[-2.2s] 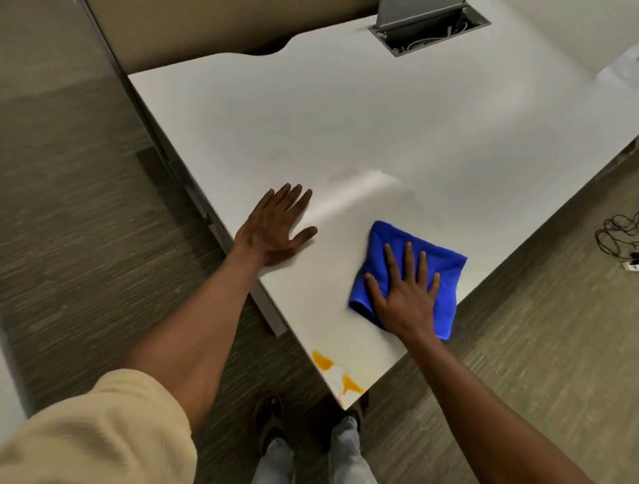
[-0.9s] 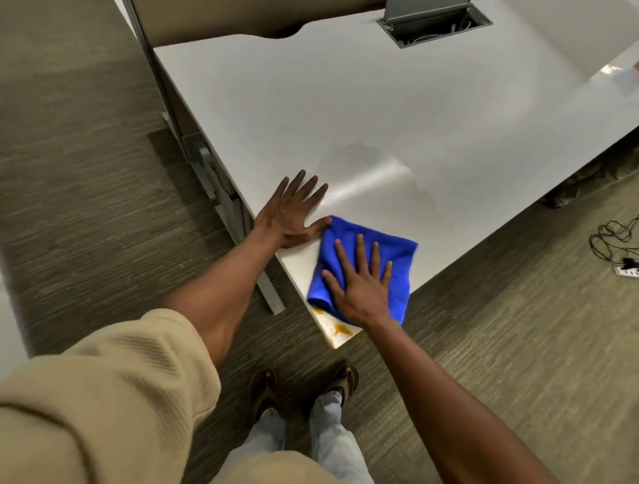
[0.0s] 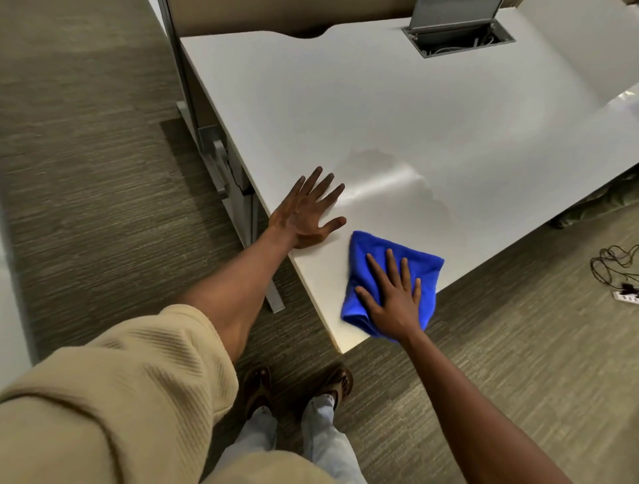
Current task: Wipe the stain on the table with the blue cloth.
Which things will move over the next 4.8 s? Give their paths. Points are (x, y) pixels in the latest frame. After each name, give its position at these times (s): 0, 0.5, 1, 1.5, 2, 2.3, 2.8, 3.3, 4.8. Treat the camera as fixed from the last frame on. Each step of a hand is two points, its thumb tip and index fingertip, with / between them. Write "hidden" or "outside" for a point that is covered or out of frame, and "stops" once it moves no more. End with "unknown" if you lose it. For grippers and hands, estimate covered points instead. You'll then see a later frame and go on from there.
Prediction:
blue cloth: (391, 285) (397, 287) (382, 294) (376, 290) (382, 286) (386, 281) (409, 270) (379, 273) (406, 280)
right hand: (354, 287)/(370, 255) (370, 290)/(376, 260) (350, 306)/(359, 265) (338, 294)/(350, 260) (343, 302)/(351, 264) (355, 290)/(359, 254) (372, 278)/(383, 246) (337, 276)/(354, 243) (371, 279)/(385, 251)

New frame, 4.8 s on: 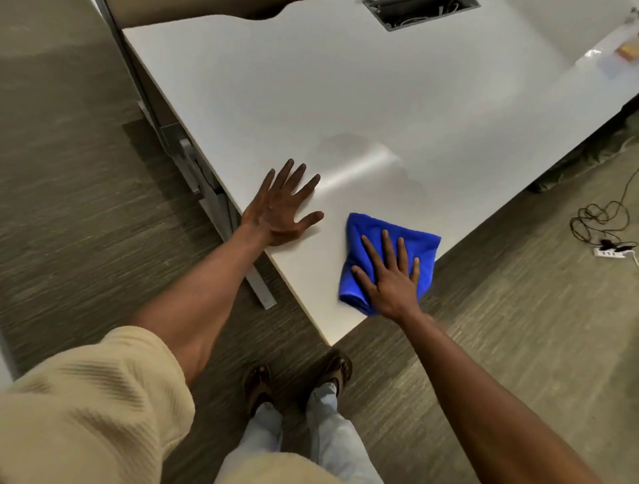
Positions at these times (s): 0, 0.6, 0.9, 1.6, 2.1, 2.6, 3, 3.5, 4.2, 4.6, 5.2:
blue cloth: (388, 264) (395, 263) (404, 280) (399, 283) (377, 297) (368, 301) (369, 303) (361, 306) (386, 294) (371, 301) (377, 299)
left hand: (320, 212)/(316, 175) (329, 235)/(328, 197) (328, 237)/(326, 198) (329, 234)/(324, 192) (330, 235)/(325, 192) (330, 234)/(323, 193) (331, 237)/(325, 196) (331, 237)/(323, 193) stops
right hand: (353, 267)/(365, 237) (357, 264)/(368, 236) (380, 284)/(386, 255) (372, 288)/(377, 258) (357, 323)/(357, 288) (351, 328)/(350, 291) (348, 331)/(351, 292) (338, 339)/(340, 299) (364, 325)/(366, 278) (350, 332)/(355, 286) (354, 330)/(359, 285)

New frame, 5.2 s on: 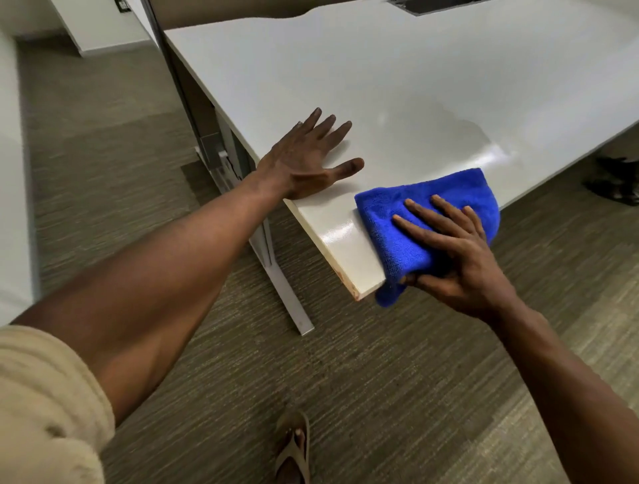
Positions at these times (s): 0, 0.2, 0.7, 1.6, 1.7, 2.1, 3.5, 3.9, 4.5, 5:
blue cloth: (427, 230) (396, 245) (403, 240) (418, 237) (399, 245) (424, 234) (396, 246) (388, 251) (398, 249) (389, 253)
right hand: (397, 279)/(400, 217) (373, 293)/(372, 235) (380, 290)/(379, 233) (381, 285)/(387, 230) (368, 294)/(371, 240) (388, 280)/(398, 221) (368, 293)/(372, 233) (350, 300)/(358, 240) (365, 293)/(370, 235) (349, 297)/(359, 245)

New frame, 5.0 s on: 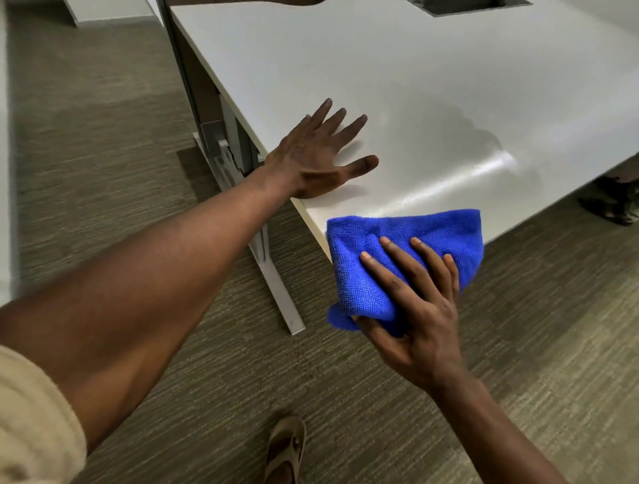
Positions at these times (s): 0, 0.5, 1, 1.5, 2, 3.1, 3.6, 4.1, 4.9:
blue cloth: (403, 266) (407, 266) (409, 260) (410, 263) (413, 263) (408, 269) (404, 264) (395, 265) (388, 248)
right hand: (358, 309)/(371, 255) (372, 309)/(380, 254) (379, 287)/(382, 249) (357, 293)/(376, 256) (358, 295)/(383, 255) (372, 320)/(379, 273) (364, 309)/(376, 267) (352, 296)/(365, 259) (335, 274)/(352, 237)

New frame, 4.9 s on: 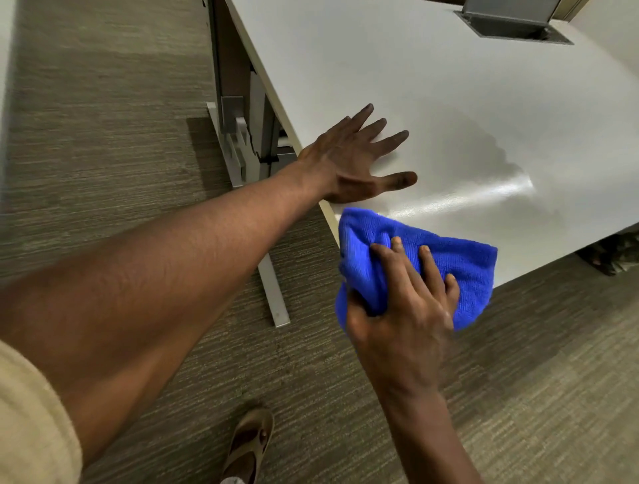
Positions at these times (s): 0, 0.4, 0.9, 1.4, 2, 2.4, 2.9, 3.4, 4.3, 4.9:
blue cloth: (414, 271) (418, 279) (417, 286) (423, 287) (407, 276) (413, 269) (435, 285) (428, 276) (477, 246) (484, 199)
left hand: (414, 175)/(403, 129) (413, 175)/(403, 128) (412, 172)/(404, 129) (412, 166)/(403, 127) (411, 158)/(404, 126) (409, 155)/(404, 126) (410, 157)/(404, 127) (412, 163)/(403, 132) (412, 165)/(405, 122) (408, 163)/(398, 115)
right hand: (355, 288)/(378, 252) (354, 279)/(379, 233) (363, 289)/(390, 228) (361, 288)/(403, 238) (355, 306)/(370, 243) (352, 265)/(380, 211) (410, 307)/(410, 259) (372, 280)/(386, 225) (435, 222)/(441, 185) (445, 190)/(441, 160)

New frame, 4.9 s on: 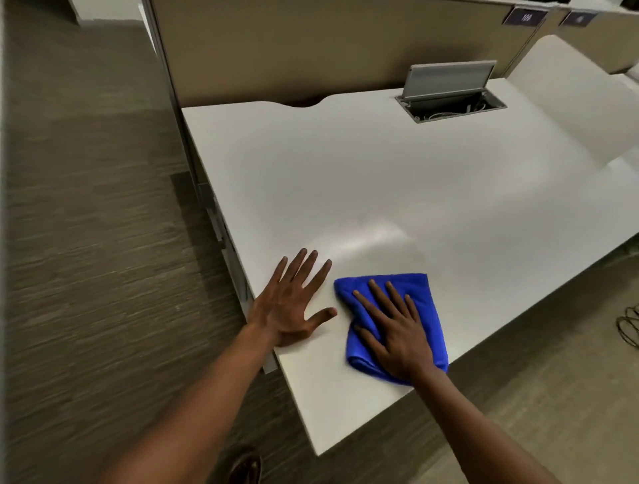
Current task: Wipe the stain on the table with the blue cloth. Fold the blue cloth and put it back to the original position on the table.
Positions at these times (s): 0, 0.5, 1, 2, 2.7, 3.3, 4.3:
blue cloth: (393, 326) (364, 255) (415, 254) (379, 294) (335, 298) stops
left hand: (333, 307)/(327, 260) (332, 305)/(325, 259) (333, 304)/(328, 262) (325, 291)/(306, 248) (289, 287)/(265, 270) (321, 338)/(292, 308) (312, 365)/(307, 351)
right hand: (364, 321)/(364, 288) (326, 252)/(332, 223) (389, 263)/(382, 236) (351, 306)/(340, 273) (295, 322)/(282, 283) (369, 303)/(371, 280) (378, 303)/(380, 302)

